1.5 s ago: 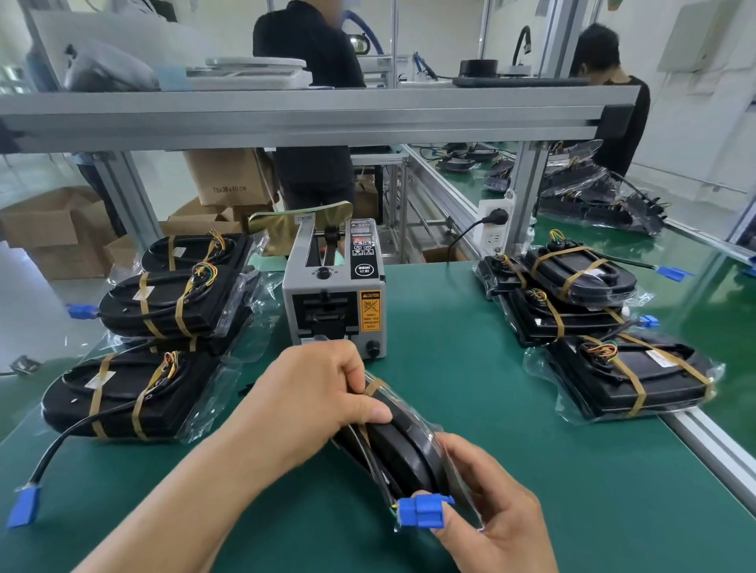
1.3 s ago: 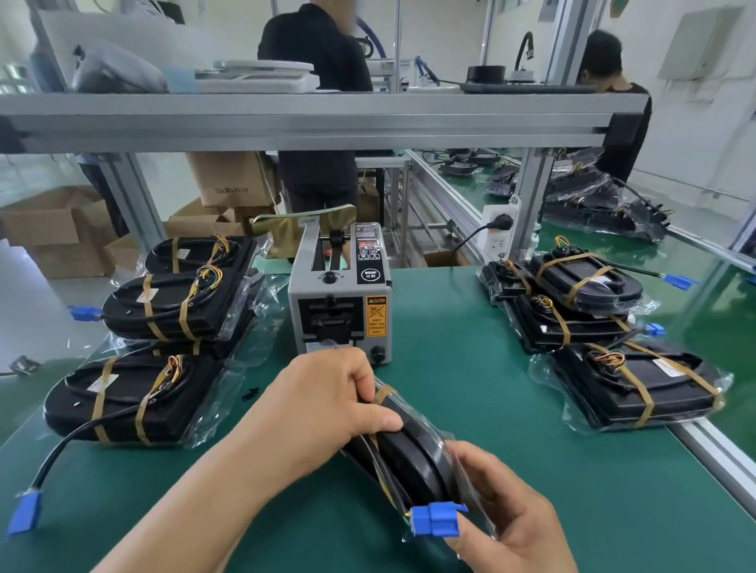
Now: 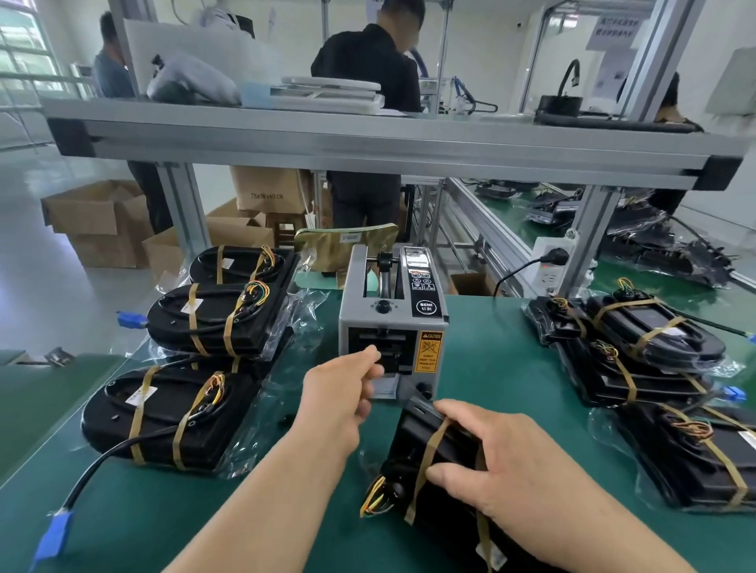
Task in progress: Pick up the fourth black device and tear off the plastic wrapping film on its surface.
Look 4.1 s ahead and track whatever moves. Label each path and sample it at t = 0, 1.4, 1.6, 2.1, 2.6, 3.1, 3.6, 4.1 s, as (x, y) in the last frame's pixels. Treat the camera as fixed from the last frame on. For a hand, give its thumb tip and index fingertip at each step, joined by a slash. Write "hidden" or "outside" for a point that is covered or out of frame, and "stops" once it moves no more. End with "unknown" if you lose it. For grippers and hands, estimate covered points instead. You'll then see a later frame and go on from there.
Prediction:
black device with tan bands and plastic film: (455, 487) (465, 513) (466, 517) (466, 519) (465, 520) (463, 516) (461, 511) (484, 511)
left hand: (374, 350)/(380, 359) (418, 405)/(413, 427) (415, 405)/(410, 428) (414, 403)/(415, 413) (433, 417)/(402, 405) (402, 402)/(397, 417) (399, 405)/(408, 412) (476, 413)/(498, 407)
right hand: (426, 465)/(432, 405) (413, 474)/(435, 437) (409, 476)/(431, 437) (409, 476)/(431, 439) (409, 480)/(435, 448) (410, 474)/(432, 432) (408, 469)/(431, 413) (446, 489)/(446, 416)

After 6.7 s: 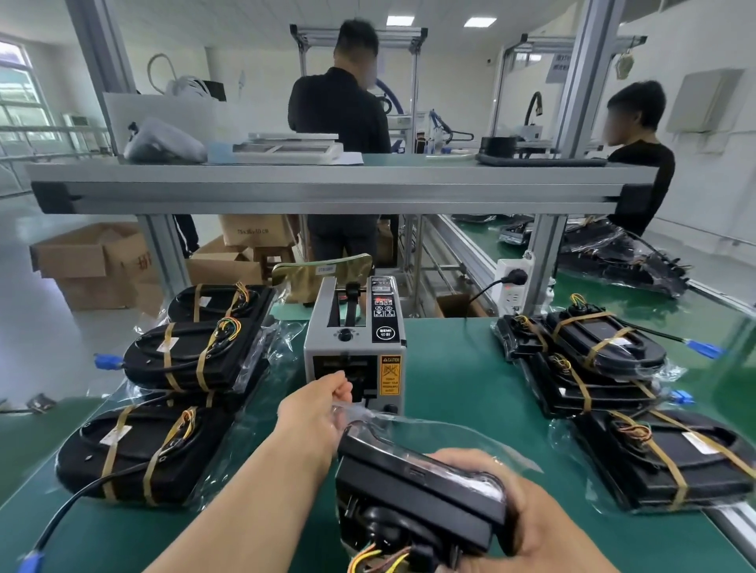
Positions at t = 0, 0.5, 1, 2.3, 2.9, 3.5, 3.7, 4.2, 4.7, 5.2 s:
black device with tan bands and plastic film: hidden (421, 496) (419, 482) (408, 515) (398, 519) (396, 523) (396, 524) (401, 520) (415, 507) (384, 475)

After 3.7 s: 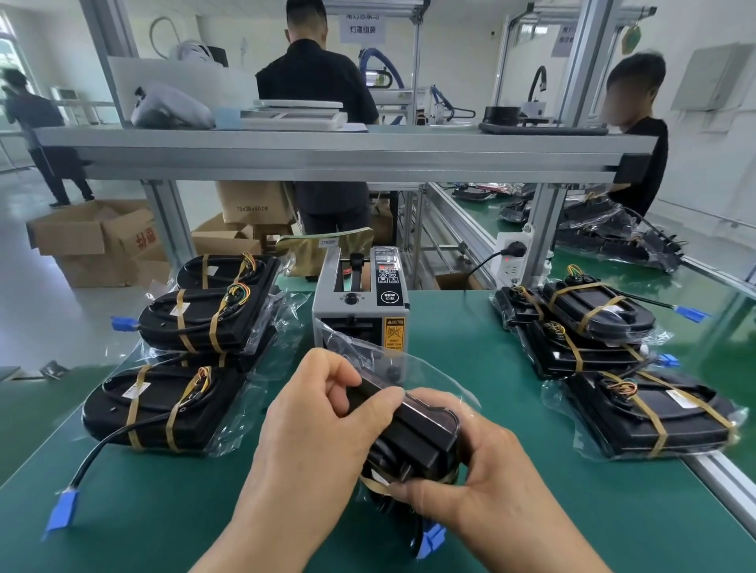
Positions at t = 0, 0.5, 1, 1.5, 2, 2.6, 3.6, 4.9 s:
black device with tan bands and plastic film: (404, 449) (408, 446) (420, 437) (391, 415) (376, 440) (373, 443) (375, 441) (380, 439)
left hand: (398, 396)/(358, 375) (406, 411)/(367, 388) (358, 366)/(337, 348) (375, 427)/(383, 362) (373, 449)/(388, 381) (366, 452)/(386, 390) (382, 426)/(391, 410) (413, 354)/(415, 360)
right hand: (394, 499)/(390, 416) (392, 499)/(395, 414) (439, 511)/(431, 405) (471, 492)/(462, 394) (448, 421)/(445, 382) (449, 419)/(444, 372) (417, 435)/(411, 398) (424, 448)/(418, 398)

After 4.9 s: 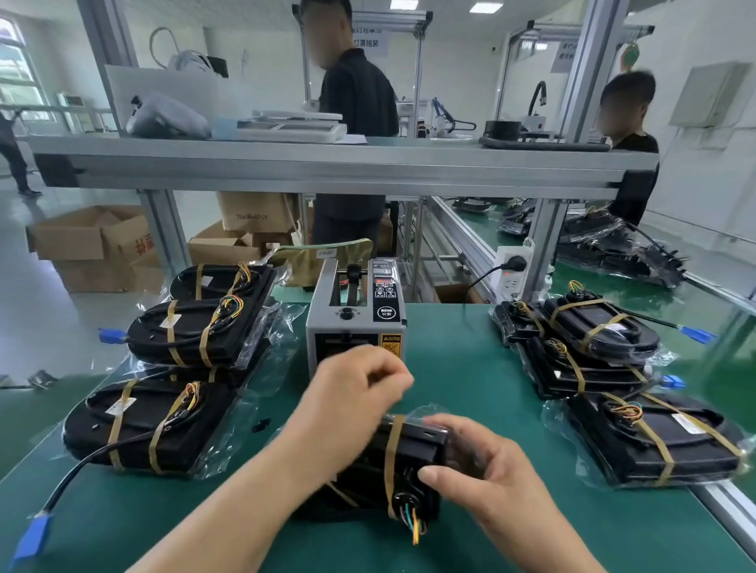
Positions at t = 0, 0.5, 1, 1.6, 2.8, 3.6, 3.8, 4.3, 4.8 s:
black device with tan bands and plastic film: (372, 467) (387, 454) (395, 456) (416, 474) (417, 471) (417, 474) (415, 475) (412, 474) (405, 461)
left hand: (408, 376)/(411, 382) (339, 355)/(341, 360) (341, 350)/(336, 348) (443, 432)/(443, 452) (445, 440)/(451, 446) (450, 449)/(453, 448) (450, 452)/(451, 448) (456, 431)/(415, 443) (428, 422)/(426, 437)
right hand: (418, 478)/(413, 423) (441, 503)/(444, 433) (438, 506)/(446, 437) (431, 492)/(439, 444) (433, 496)/(439, 449) (435, 496)/(441, 449) (432, 497)/(438, 452) (431, 492)/(438, 445) (441, 448)/(436, 447)

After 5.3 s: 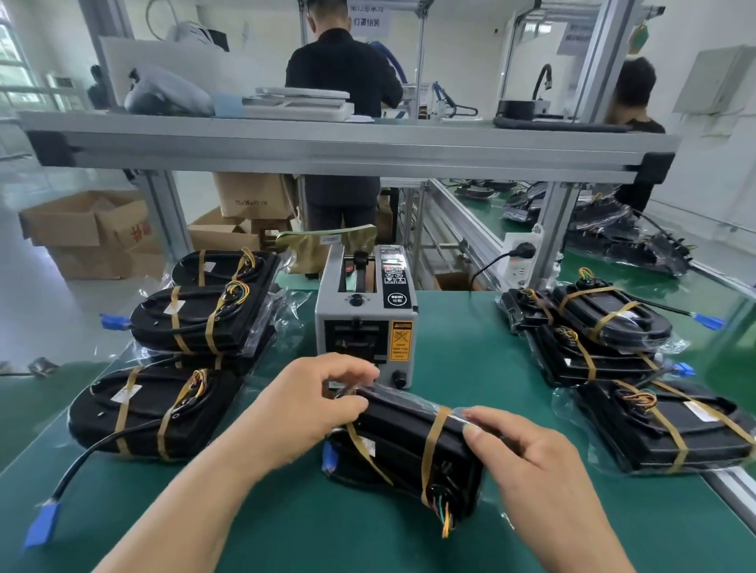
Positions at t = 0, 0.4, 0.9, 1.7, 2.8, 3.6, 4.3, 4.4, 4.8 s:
black device with tan bands and plastic film: (404, 449) (399, 454) (409, 449) (425, 443) (422, 446) (422, 445) (452, 458) (448, 465) (404, 478)
left hand: (363, 396)/(382, 373) (372, 380)/(368, 384) (338, 350)/(345, 355) (360, 339)/(355, 347) (404, 367)/(396, 377) (392, 359)/(383, 369) (347, 391)/(335, 367) (360, 414)/(337, 373) (382, 467)/(348, 372)
right hand: (461, 433)/(449, 426) (379, 412)/(381, 380) (395, 366)/(397, 382) (410, 355)/(421, 374) (407, 358)/(419, 376) (409, 357)/(421, 376) (437, 384)/(418, 383) (456, 395)/(426, 385) (463, 467)/(444, 416)

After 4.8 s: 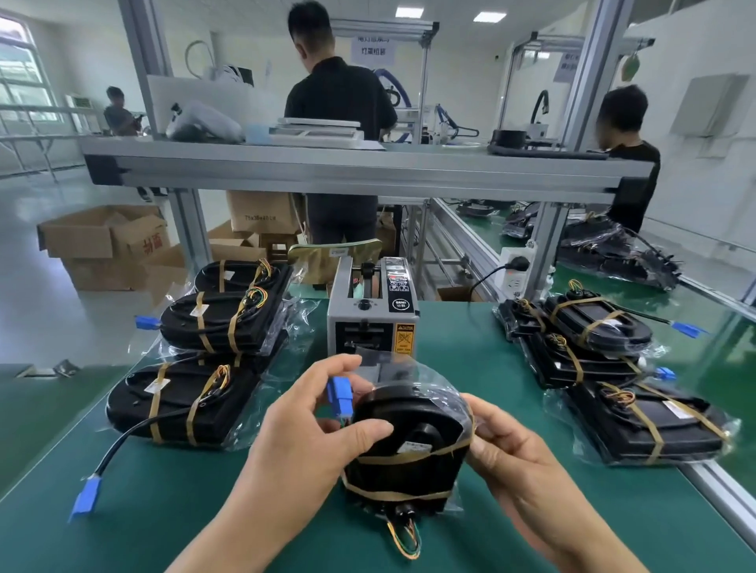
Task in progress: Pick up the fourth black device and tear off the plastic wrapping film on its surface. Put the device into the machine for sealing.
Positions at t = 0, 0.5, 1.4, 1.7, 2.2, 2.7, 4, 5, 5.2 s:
black device with tan bands and plastic film: (408, 449) (386, 459) (131, 337) (155, 346) (157, 364) (159, 364) hidden (199, 357) (199, 357)
black device with tan bands and plastic film: (646, 422) (646, 422) hidden hidden hidden hidden (642, 422) (433, 425) (404, 434)
left hand: (389, 432)/(361, 359) (382, 458)/(354, 384) (98, 352)/(99, 346) (112, 347)/(116, 348) (118, 365)/(120, 366) (87, 353)/(102, 373) (601, 374)/(575, 381) unknown
right hand: (458, 444)/(442, 402) (451, 439)/(428, 395) (188, 338)/(247, 306) (197, 365)/(231, 330) (185, 381)/(235, 336) (222, 375)/(272, 343) (696, 402)/(751, 420) (427, 438)/(441, 360) (388, 445)/(404, 371)

